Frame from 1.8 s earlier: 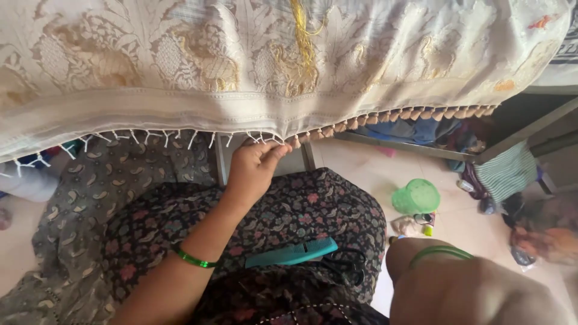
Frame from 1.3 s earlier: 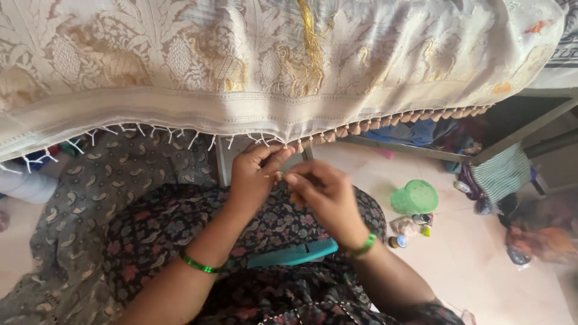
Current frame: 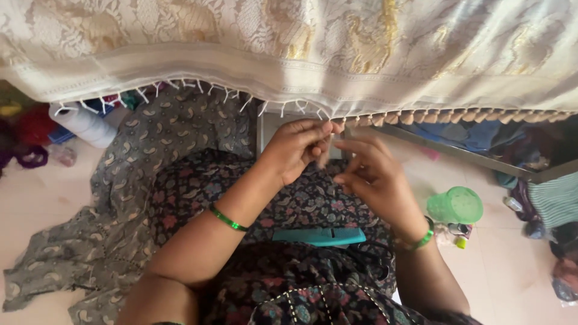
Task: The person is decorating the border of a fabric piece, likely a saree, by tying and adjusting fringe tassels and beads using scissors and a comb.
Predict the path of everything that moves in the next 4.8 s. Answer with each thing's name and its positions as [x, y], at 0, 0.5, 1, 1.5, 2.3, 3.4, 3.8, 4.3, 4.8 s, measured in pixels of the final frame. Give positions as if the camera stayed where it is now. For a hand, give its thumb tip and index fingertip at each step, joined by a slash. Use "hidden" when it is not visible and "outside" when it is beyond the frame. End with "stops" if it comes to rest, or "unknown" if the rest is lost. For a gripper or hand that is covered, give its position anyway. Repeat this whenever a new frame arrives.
pale pink thread bundle: [323, 152] [334, 145] [338, 136] [325, 118] [326, 134] [328, 130] [329, 128] [331, 138] [310, 153]
cream saree with tassels: [330, 54] [331, 56] [328, 60] [331, 46] [339, 51] [345, 41] [338, 51] [336, 61] [336, 60]
left hand: [325, 128]/[333, 129] [329, 125]/[337, 128] [333, 138]/[334, 141] [324, 124]/[329, 115] [328, 133]/[329, 130] [325, 131]/[324, 125] [328, 131]/[327, 127] [331, 136]/[334, 135] [322, 133]/[326, 131]
right hand: [336, 181]/[333, 147] [335, 174]/[340, 148] [350, 124]/[352, 123] [326, 102]/[323, 101] [346, 133]/[349, 121] [335, 120]/[328, 114] [333, 113]/[333, 107] [340, 137]/[347, 129] [358, 179]/[358, 181]

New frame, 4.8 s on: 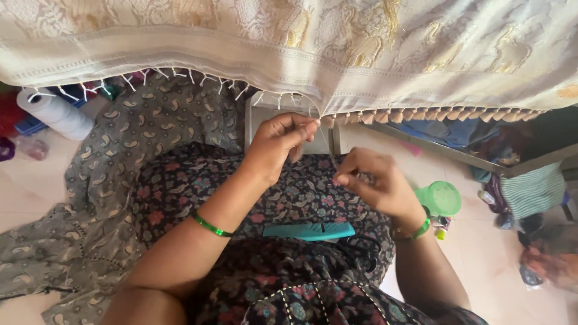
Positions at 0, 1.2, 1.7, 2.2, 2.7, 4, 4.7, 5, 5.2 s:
pale pink thread bundle: [298, 147] [308, 149] [305, 150] [311, 138] [317, 126] [315, 141] [310, 142] [318, 147] [316, 134]
cream saree with tassels: [325, 52] [326, 61] [322, 62] [333, 54] [321, 37] [319, 60] [321, 58] [321, 57] [322, 54]
left hand: [310, 128]/[314, 125] [316, 128]/[320, 133] [315, 130]/[318, 132] [323, 131]/[321, 124] [317, 127]/[318, 124] [319, 128]/[312, 133] [299, 116]/[295, 122] [317, 125]/[319, 126] [309, 128]/[311, 118]
right hand: [347, 174]/[346, 175] [327, 143]/[332, 122] [343, 151]/[336, 143] [319, 111]/[311, 104] [330, 118]/[334, 115] [328, 127]/[325, 129] stops

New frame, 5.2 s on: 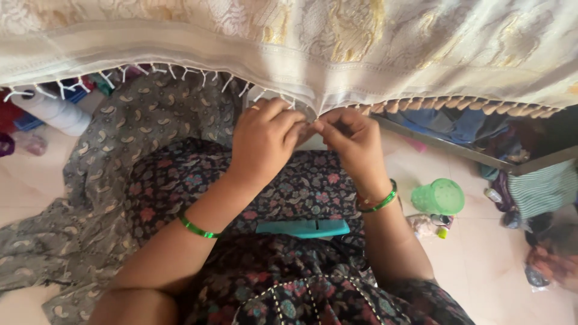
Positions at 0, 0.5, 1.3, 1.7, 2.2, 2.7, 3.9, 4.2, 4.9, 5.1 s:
pale pink thread bundle: [307, 132] [310, 131] [308, 129] [315, 141] [302, 134] [313, 129] [311, 128] [303, 150] [311, 131] [304, 152]
cream saree with tassels: [312, 50] [310, 42] [307, 50] [304, 55] [301, 53] [308, 53] [310, 53] [307, 53] [293, 52] [303, 53]
left hand: [300, 126]/[302, 116] [313, 134]/[307, 131] [309, 146]/[306, 143] [316, 143]/[315, 139] [307, 131]/[302, 131] [312, 139]/[310, 136] [306, 125]/[303, 118] [299, 116]/[293, 118] [312, 136]/[313, 130] [307, 128]/[308, 130]
right hand: [317, 126]/[317, 127] [318, 124]/[320, 121] [335, 127]/[335, 118] [333, 146]/[322, 135] [315, 137]/[303, 124] [327, 129]/[327, 123] [325, 133]/[321, 126] [332, 136]/[316, 130] [324, 131]/[321, 124] [320, 129]/[325, 113]

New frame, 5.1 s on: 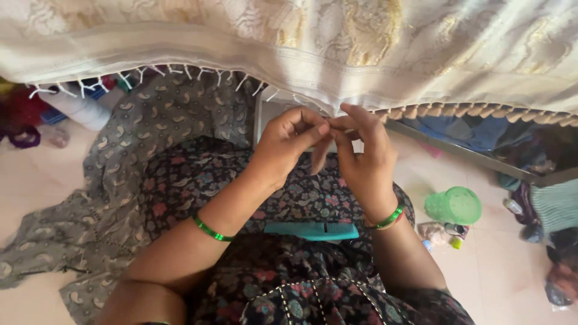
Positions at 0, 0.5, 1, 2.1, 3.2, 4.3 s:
black-handled scissors: [356, 246] [356, 246] [356, 246] [356, 246] [379, 193] [414, 162]
pale pink thread bundle: [320, 152] [326, 134] [344, 140] [323, 129] [327, 106] [321, 102]
cream saree with tassels: [323, 52] [320, 58] [336, 55] [330, 50] [325, 63] [335, 38]
left hand: [324, 127]/[325, 130] [325, 129]/[322, 123] [334, 133]/[329, 128] [320, 133]/[318, 132] [310, 101]/[306, 104] [335, 85]/[329, 80]
right hand: [337, 129]/[344, 113] [339, 129]/[334, 119] [349, 134]/[348, 130] [341, 205]/[337, 200] [380, 239]/[386, 232] [414, 203]/[433, 191]

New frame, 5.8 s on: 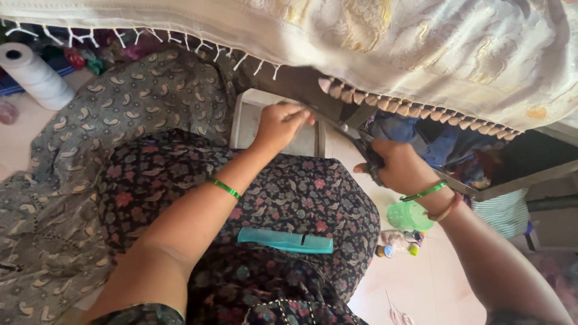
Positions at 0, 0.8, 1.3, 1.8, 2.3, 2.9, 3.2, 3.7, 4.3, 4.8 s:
black-handled scissors: [352, 135] [301, 225] stops
pale pink thread bundle: [305, 116] [252, 188] [265, 157] [276, 159] [288, 162] [303, 165] [318, 160] [272, 165] [303, 155] [276, 161]
left hand: [305, 115]/[310, 122] [244, 181]/[251, 185] [239, 157]/[247, 157] [265, 149]/[272, 151] [269, 161]/[272, 154] [256, 154]/[254, 153] [279, 195]/[268, 189] [274, 172]/[272, 155] [259, 155]/[254, 157] [278, 170]/[277, 158]
right hand: [354, 172]/[376, 158] [325, 211]/[323, 207] [286, 165]/[281, 161] [283, 152]/[275, 150] [309, 135]/[304, 128] [314, 154]/[312, 153] [334, 154]/[329, 152] [273, 164]/[272, 160] [325, 147]/[323, 148] [276, 163]/[276, 160]

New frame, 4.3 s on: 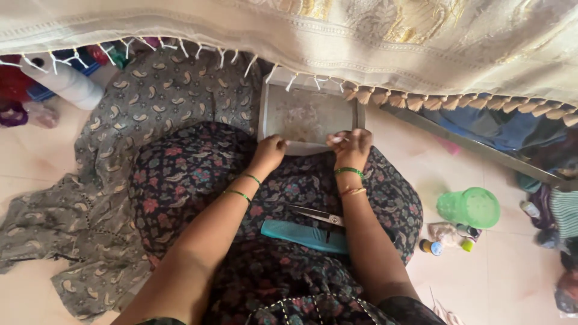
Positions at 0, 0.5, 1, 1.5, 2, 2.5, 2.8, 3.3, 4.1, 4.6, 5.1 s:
turquoise plastic comb: [305, 236] [305, 236] [305, 236] [305, 236] [305, 236] [305, 236] [305, 236] [310, 246] [458, 200] [435, 224] [453, 225]
pale pink thread bundle: [334, 140] [305, 149] [314, 143] [304, 151] [313, 141] [310, 150] [313, 156] [303, 153] [330, 150] [441, 222] [417, 226]
left hand: [287, 142]/[283, 144] [308, 159]/[306, 145] [300, 149]/[296, 150] [308, 164]/[307, 136] [297, 151]/[294, 152] [305, 157]/[305, 147] [306, 162]/[306, 158] [306, 154]/[302, 151] [334, 150]/[332, 148] [434, 224]/[429, 217] [402, 227]/[401, 224]
right hand: [359, 131]/[357, 132] [306, 151]/[305, 148] [356, 130]/[354, 129] [305, 151]/[305, 146] [343, 130]/[341, 130] [312, 151]/[314, 148] [320, 159]/[321, 156] [332, 253]/[326, 232] [447, 208]/[433, 187] [442, 250]/[457, 237] [437, 250]/[443, 241]

